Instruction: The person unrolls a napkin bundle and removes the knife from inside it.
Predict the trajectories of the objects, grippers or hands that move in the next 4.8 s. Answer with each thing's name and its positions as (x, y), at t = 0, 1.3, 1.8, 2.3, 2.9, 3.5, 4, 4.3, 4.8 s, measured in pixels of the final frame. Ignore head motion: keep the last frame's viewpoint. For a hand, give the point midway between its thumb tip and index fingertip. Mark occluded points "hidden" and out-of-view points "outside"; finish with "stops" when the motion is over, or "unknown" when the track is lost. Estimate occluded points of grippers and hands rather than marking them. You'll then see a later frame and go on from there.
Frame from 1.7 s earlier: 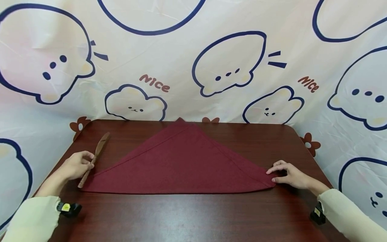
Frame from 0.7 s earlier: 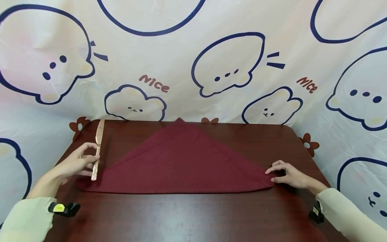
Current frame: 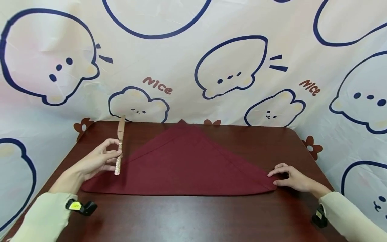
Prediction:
wooden-colored table knife: (120, 145) (177, 140) (195, 141) (207, 141) (220, 142) (234, 143) (243, 142) (247, 144) (251, 146)
left hand: (118, 147) (175, 144) (192, 145) (205, 145) (218, 146) (232, 146) (240, 145) (243, 147) (248, 150)

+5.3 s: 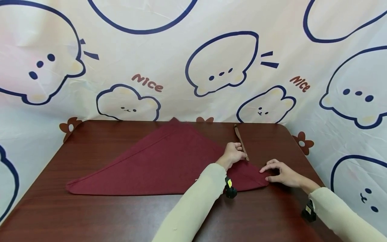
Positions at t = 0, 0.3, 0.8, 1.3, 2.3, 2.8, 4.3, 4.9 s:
left hand: (241, 150) (241, 150) (242, 149) (242, 149) (245, 148) (240, 149) (208, 156) (192, 156)

